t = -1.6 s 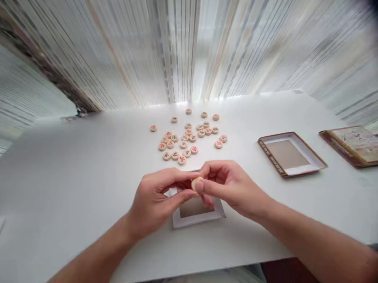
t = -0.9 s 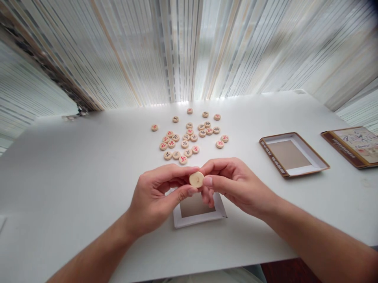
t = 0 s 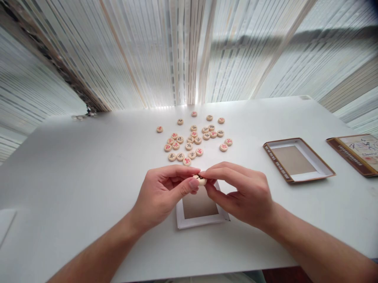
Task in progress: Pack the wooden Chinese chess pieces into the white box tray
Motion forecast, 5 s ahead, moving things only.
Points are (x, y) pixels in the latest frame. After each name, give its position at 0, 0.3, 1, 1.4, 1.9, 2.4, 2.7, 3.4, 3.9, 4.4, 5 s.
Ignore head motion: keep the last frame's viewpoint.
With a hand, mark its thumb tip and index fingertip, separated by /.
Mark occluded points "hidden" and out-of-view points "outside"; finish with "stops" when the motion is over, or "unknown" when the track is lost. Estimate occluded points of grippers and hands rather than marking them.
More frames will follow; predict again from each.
left hand: (201, 180)/(203, 173) (205, 184)/(201, 171) (186, 166)/(189, 162) (187, 165)/(192, 166) (189, 168)/(194, 168) (190, 169)/(192, 167) (190, 170)/(191, 165) (185, 164)/(188, 162) (179, 162)/(184, 164) (177, 162)/(182, 168) (176, 161)/(182, 165)
right hand: (208, 180)/(200, 182) (200, 185)/(199, 178) (207, 180)/(204, 176) (203, 184)/(202, 184) (201, 182)/(199, 182) (201, 182)/(200, 182) (203, 182)/(202, 184) (204, 180)/(205, 182) (205, 169)/(204, 175) (188, 129)/(187, 129) (173, 124)/(174, 117)

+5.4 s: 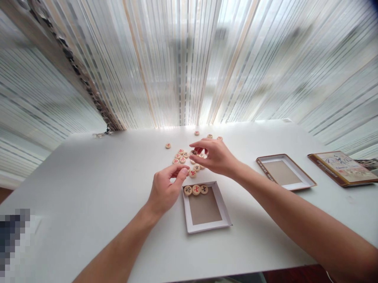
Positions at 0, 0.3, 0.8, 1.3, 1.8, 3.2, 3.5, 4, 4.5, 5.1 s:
round wooden chess piece with black 士 character: (194, 153) (202, 179) (205, 185) (206, 185) (206, 185) (206, 182) (205, 180) (206, 181) (208, 183) (209, 188)
left hand: (188, 169)/(192, 172) (199, 178)/(203, 183) (202, 181)/(208, 185) (206, 188)/(211, 184) (210, 191)/(215, 190) (206, 184)/(207, 179) (205, 184)/(205, 177) (208, 186)/(207, 176) (207, 193)/(209, 179) (210, 196)/(214, 184)
right hand: (190, 156)/(189, 150) (199, 184)/(199, 180) (205, 186)/(200, 183) (205, 190)/(206, 184) (204, 191)/(207, 187) (207, 181)/(201, 177) (207, 179)/(202, 175) (207, 184)/(201, 177) (206, 197)/(206, 182) (205, 190)/(211, 189)

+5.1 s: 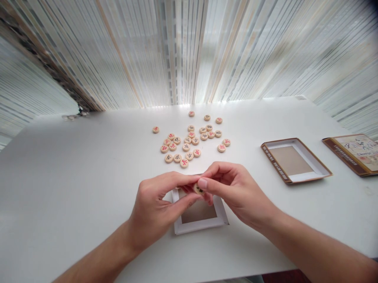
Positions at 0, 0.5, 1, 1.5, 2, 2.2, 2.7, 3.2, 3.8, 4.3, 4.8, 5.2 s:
round wooden chess piece with black 士 character: (198, 188) (198, 186) (202, 188) (198, 187) (202, 187) (203, 186) (201, 189) (198, 183) (197, 181) (197, 180) (197, 178) (195, 177)
left hand: (201, 195)/(206, 181) (197, 195)/(202, 179) (200, 196)/(208, 184) (199, 197)/(207, 180) (197, 195)/(209, 181) (198, 196)/(209, 183) (201, 197)/(211, 182) (198, 193)/(200, 176) (197, 190)/(202, 175) (195, 188)/(199, 176) (193, 184)/(195, 172) (198, 183)/(199, 168)
right hand: (194, 190)/(202, 188) (194, 203)/(199, 186) (191, 203)/(201, 193) (195, 197)/(196, 190) (192, 206)/(199, 191) (193, 202)/(200, 194) (195, 192)/(201, 195) (201, 180)/(190, 184) (194, 195)/(193, 177) (194, 199)/(194, 176) (197, 186)/(193, 168) (204, 175)/(192, 167)

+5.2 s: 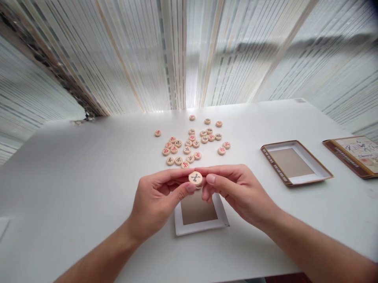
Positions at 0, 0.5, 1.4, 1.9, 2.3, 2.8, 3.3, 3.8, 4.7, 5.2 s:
round wooden chess piece with black 士 character: (196, 178) (196, 180) (197, 183) (200, 189) (200, 184) (201, 186) (201, 186) stops
left hand: (198, 184)/(199, 170) (196, 181)/(199, 176) (198, 193)/(201, 174) (201, 195)/(211, 186) (198, 191)/(207, 174) (199, 192)/(209, 175) (199, 196)/(214, 182) (200, 195)/(209, 178) (201, 197)/(212, 179) (201, 191)/(211, 182)
right hand: (203, 177)/(193, 169) (197, 191)/(192, 177) (195, 189)/(202, 194) (191, 193)/(201, 194) (198, 186)/(201, 190) (195, 205)/(202, 190) (195, 196)/(208, 195) (196, 201)/(204, 193) stops

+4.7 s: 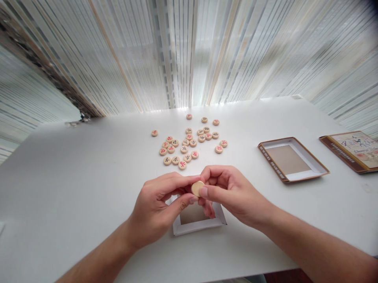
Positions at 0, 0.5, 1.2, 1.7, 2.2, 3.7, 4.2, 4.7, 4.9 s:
round wooden chess piece with black 士 character: (198, 189) (197, 189) (195, 184) stops
left hand: (197, 196)/(207, 179) (197, 190)/(206, 181) (195, 187)/(195, 180) (192, 185)/(193, 177) (191, 182)/(188, 177) (179, 171)/(183, 172) (179, 172)/(184, 172) (165, 157)/(168, 157) (167, 160)/(170, 158)
right hand: (191, 199)/(202, 193) (192, 198)/(200, 194) (190, 193)/(193, 188) (189, 196)/(191, 182) (199, 188)/(188, 182) (197, 185)/(194, 184) (198, 184)/(196, 182) (210, 160)/(210, 168) (208, 160)/(208, 168)

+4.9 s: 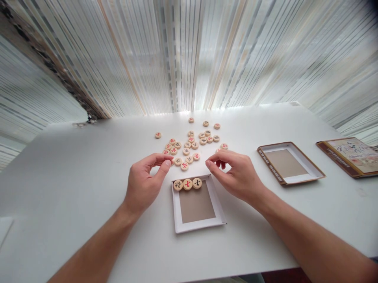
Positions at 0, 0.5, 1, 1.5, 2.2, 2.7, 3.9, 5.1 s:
left hand: (171, 161)/(174, 159) (171, 161)/(173, 160) (172, 162)/(175, 161) (172, 163)/(175, 161) (172, 162)/(174, 160) (172, 162)/(174, 160) (158, 152)/(160, 150) (162, 158)/(166, 157)
right hand: (209, 162)/(209, 169) (209, 163)/(210, 171) (209, 163)/(209, 172) (208, 165)/(209, 172) (208, 165)/(208, 172) (208, 164)/(208, 172) (212, 159)/(212, 167) (191, 138)/(193, 140)

